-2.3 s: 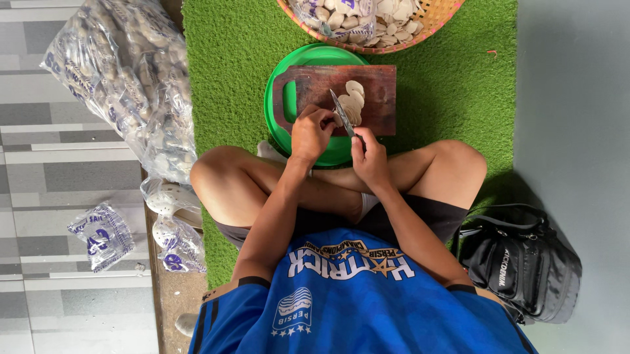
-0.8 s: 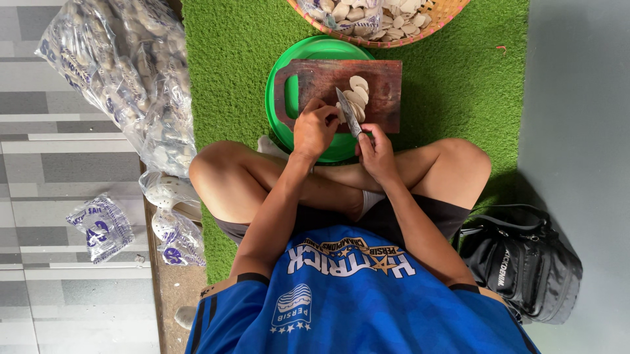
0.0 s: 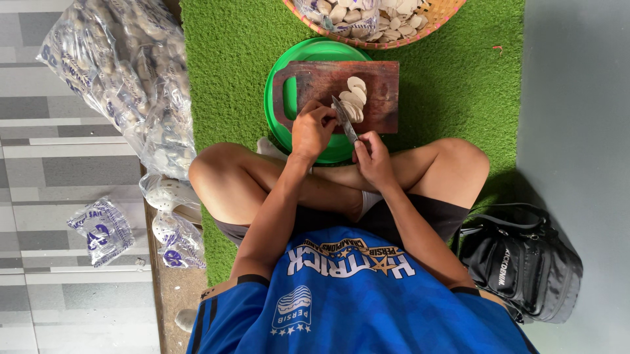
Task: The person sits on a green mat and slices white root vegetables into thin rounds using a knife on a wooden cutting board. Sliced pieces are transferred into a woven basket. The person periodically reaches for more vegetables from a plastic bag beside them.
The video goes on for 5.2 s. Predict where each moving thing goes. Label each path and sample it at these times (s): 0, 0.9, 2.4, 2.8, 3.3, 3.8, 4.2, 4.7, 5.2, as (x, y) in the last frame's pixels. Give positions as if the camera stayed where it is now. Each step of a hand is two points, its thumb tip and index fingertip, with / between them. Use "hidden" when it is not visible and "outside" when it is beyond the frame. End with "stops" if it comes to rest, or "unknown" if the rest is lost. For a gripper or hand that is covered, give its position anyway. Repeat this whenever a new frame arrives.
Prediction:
small kitchen knife: (348, 125) (341, 122) (418, 34) (386, 101) (387, 102) (386, 101) (376, 112) (348, 141) (344, 145)
white root vegetable piece: hidden hidden hidden hidden hidden (342, 19) (313, 78) (329, 120) (324, 122)
left hand: (335, 121)/(335, 115) (332, 120)/(332, 113) outside (345, 19)/(331, 9) (345, 17)/outside (349, 32)/(344, 8) (319, 82)/(314, 60) (334, 130)/(326, 115) (330, 126)/(322, 115)
right hand: (356, 141)/(357, 142) (346, 140)/(352, 139) (420, 45)/(421, 32) (392, 119)/(390, 109) (390, 119)/(389, 110) (386, 119)/(389, 109) (376, 133)/(379, 126) (352, 159)/(351, 142) (351, 164)/(350, 150)

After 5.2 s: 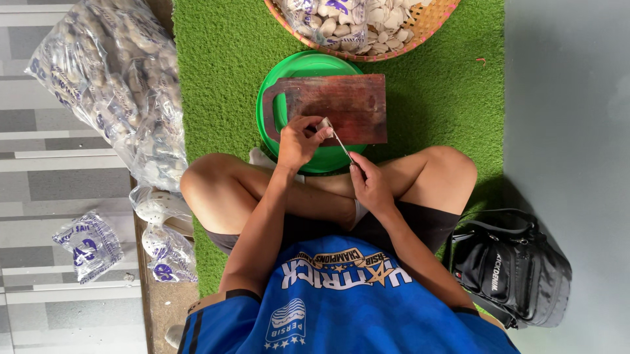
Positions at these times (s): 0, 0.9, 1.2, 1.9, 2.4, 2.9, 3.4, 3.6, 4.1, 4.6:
small kitchen knife: (344, 148) (345, 145) (345, 139) (348, 141) (346, 141) (336, 129) (359, 140) (348, 136) (343, 139) (351, 147)
right hand: (351, 166)/(350, 153) (355, 167)/(354, 154) (353, 157)/(351, 144) (358, 159)/(357, 147) (355, 159)/(353, 146) (346, 148)/(343, 139) (364, 155)/(363, 144) (355, 153)/(355, 142) (351, 157)/(349, 144) (360, 163)/(358, 152)

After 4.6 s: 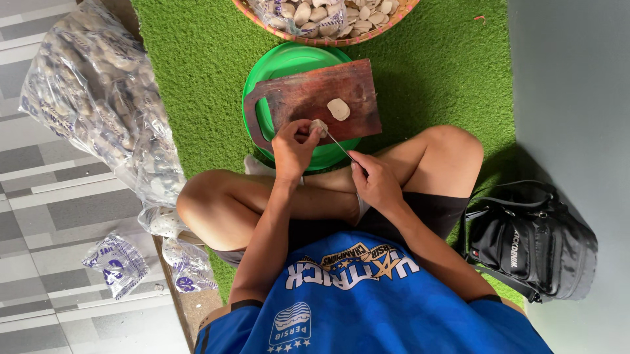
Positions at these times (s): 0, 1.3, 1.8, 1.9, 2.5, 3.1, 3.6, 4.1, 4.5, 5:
small kitchen knife: (342, 148) (341, 150) (326, 125) (326, 127) (327, 132) (333, 140) (332, 140) (324, 130) (337, 144) (338, 143)
right hand: (353, 164)/(350, 152) (356, 168)/(353, 155) (337, 138)/(335, 126) (342, 145)/(338, 133) (340, 145)/(336, 134) (347, 156)/(343, 144) (346, 156)/(342, 145) (336, 142)/(333, 131) (349, 158)/(345, 146) (352, 159)/(349, 148)

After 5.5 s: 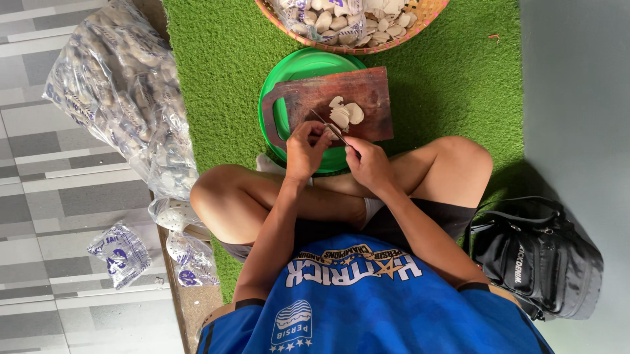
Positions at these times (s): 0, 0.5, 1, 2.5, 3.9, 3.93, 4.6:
small kitchen knife: (335, 133) (348, 147) (333, 128) (345, 143) (373, 72) (379, 54) (354, 144)
bunch of thin white slices: (345, 113) (345, 113) (345, 113) (345, 113) (349, 54) (350, 25) hidden
right hand: (347, 147)/(345, 135) (361, 165)/(358, 154) (345, 144)/(342, 132) (357, 159)/(354, 148) (381, 86)/(375, 78) (385, 72)/(380, 63) (363, 161)/(361, 149)

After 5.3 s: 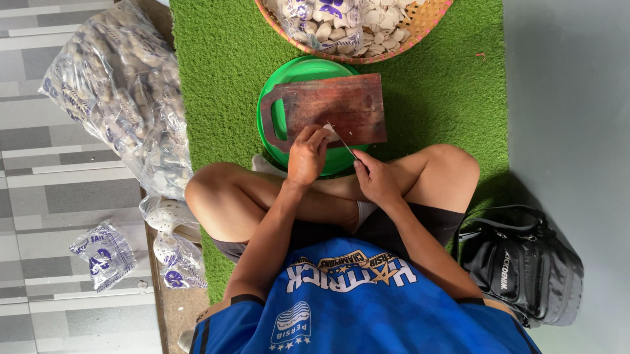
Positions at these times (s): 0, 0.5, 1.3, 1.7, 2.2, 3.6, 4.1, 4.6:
small kitchen knife: (348, 148) (348, 150) (346, 147) (342, 142) (349, 147) (338, 140) (334, 137) (348, 150)

